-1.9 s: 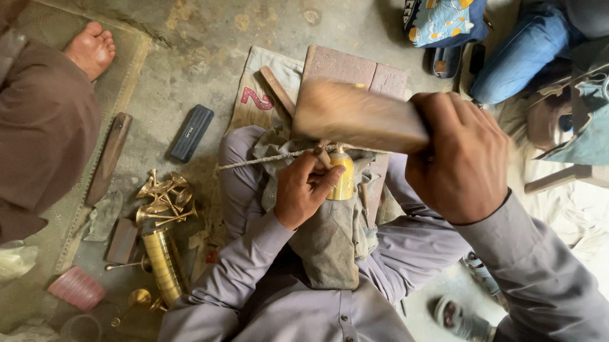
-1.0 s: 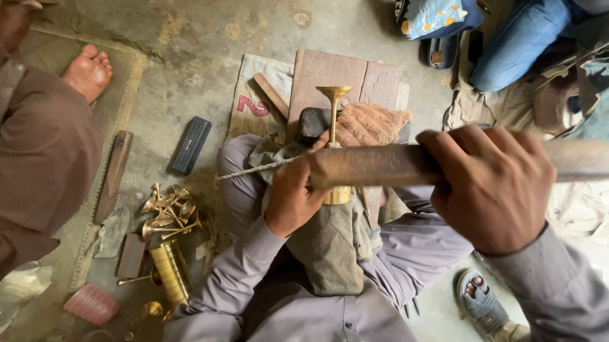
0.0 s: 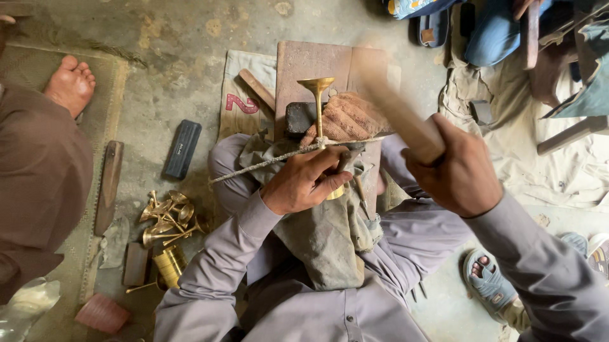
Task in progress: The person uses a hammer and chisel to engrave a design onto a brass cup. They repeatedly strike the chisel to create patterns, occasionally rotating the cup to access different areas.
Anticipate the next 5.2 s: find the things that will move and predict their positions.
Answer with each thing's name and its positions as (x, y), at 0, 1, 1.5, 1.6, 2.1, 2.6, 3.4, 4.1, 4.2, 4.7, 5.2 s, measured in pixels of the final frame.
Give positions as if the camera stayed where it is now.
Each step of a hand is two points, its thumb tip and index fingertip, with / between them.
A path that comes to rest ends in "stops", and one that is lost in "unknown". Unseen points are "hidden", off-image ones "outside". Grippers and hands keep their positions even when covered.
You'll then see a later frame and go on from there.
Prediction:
wooden mallet stick: (404, 116) (424, 88) (403, 87) (387, 140) (383, 134) (384, 98) (378, 143) (371, 98) (387, 138) (383, 138) (392, 139)
small metal chisel: (343, 161) (340, 159) (340, 158) (340, 166) (337, 162) (337, 160) (335, 167) (332, 160) (333, 163) (323, 165) (328, 164)
brass goblet: (325, 152) (329, 154) (328, 154) (329, 161) (328, 159) (327, 156) (328, 161) (327, 159) (329, 160) stops
left hand: (349, 178)/(337, 164) (347, 175)/(344, 153) (345, 175)/(343, 154) (346, 175)/(344, 157) (344, 175)/(343, 155) (345, 178)/(343, 155) (343, 177)/(344, 152) (340, 177)/(342, 154) (340, 176)/(343, 154) (331, 179)/(334, 159) (335, 176)/(340, 158)
right hand: (410, 148)/(422, 133) (394, 159)/(406, 134) (410, 150)/(412, 127) (417, 144)/(415, 127) (406, 144)/(406, 130) (410, 144)/(408, 122) (398, 152)/(407, 131) (400, 148)/(402, 132) (406, 145)/(411, 135) (403, 140)/(402, 125) (402, 143)/(410, 129)

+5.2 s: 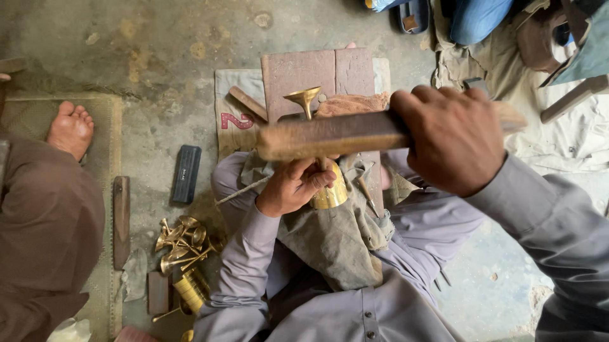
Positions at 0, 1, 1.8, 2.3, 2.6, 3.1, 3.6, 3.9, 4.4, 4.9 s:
wooden mallet stick: (381, 130) (479, 153) (459, 181) (459, 189) (460, 180) stops
small metal chisel: (323, 165) (275, 151) (271, 128) (261, 132) (262, 130) (263, 127) (265, 125) (266, 125) (266, 128) (264, 133)
brass goblet: (321, 165) (343, 156) (321, 128) (310, 133) (301, 130) (301, 129) (304, 120) stops
left hand: (331, 176)/(334, 157) (292, 156)/(289, 152) (302, 130)/(269, 115) (296, 122)/(260, 109) (295, 127)/(261, 113) (294, 128)/(262, 113) (295, 129)/(263, 110) (298, 131)/(267, 111) (298, 134)/(267, 116) (295, 138)/(266, 119)
right hand: (391, 133)/(397, 117) (469, 190)/(486, 171) (437, 203)/(452, 187) (435, 210)/(445, 196) (433, 203)/(441, 192) stops

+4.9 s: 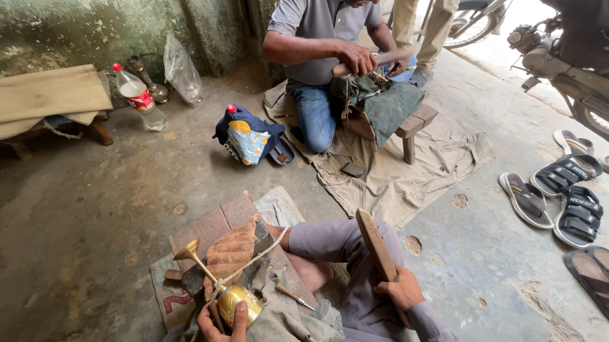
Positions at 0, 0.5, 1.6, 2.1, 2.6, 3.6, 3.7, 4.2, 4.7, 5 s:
wooden mallet stick: (381, 256) (385, 261) (337, 240) (289, 243) (246, 261) (218, 262) (251, 267) (219, 268) (193, 277) (188, 270)
small metal chisel: (215, 316) hidden (203, 334) (233, 302) (235, 302) (237, 301) (241, 304) (237, 304) (228, 307) (227, 302)
brass goblet: (223, 289) (228, 303) (228, 303) (232, 306) (235, 308) (234, 307) (235, 308) (241, 305) (235, 308) (235, 302)
left hand: (242, 305)/(215, 303) (184, 317)/(164, 318) (222, 333)/(208, 323) (247, 304)/(231, 290) (248, 305)/(237, 297) (249, 308)/(240, 299) (251, 307)/(242, 300) (252, 306)/(240, 299) (240, 308)/(233, 296) (239, 303)/(233, 291)
right hand: (376, 286)/(380, 274) (380, 292)/(385, 280) (339, 278)/(343, 251) (320, 267)/(306, 236) (281, 241)/(264, 237) (262, 257)/(251, 249) (270, 250)/(270, 247) (264, 260)/(243, 246) (249, 259)/(221, 244) (248, 260)/(222, 241)

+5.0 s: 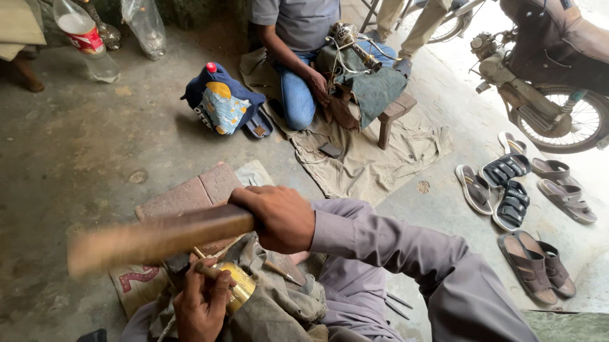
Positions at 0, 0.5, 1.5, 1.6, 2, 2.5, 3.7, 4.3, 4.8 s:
wooden mallet stick: (186, 233) (227, 238) (341, 229) (337, 231) (333, 235) (325, 225) (246, 207) (278, 203) (268, 207)
small metal chisel: (210, 272) (215, 273) (196, 268) (195, 271) (193, 282) (202, 288) (233, 276) stops
brass goblet: (223, 272) (217, 269) (214, 263) (212, 266) (218, 269) (218, 269) (228, 274) stops
left hand: (225, 273)/(216, 261) (227, 273)/(221, 263) (215, 268)/(204, 259) (213, 267)/(202, 257) (208, 279)/(195, 272) (217, 284)/(203, 278) (248, 277)/(237, 265) (249, 277)/(241, 266) (251, 278)/(244, 267)
right hand: (253, 225)/(228, 203) (275, 216)/(258, 206) (335, 252)/(342, 242) (333, 253)/(340, 241) (334, 262)/(341, 235) (330, 221)/(317, 211) (275, 205)/(234, 192) (281, 201)/(245, 196) (278, 205)/(240, 201)

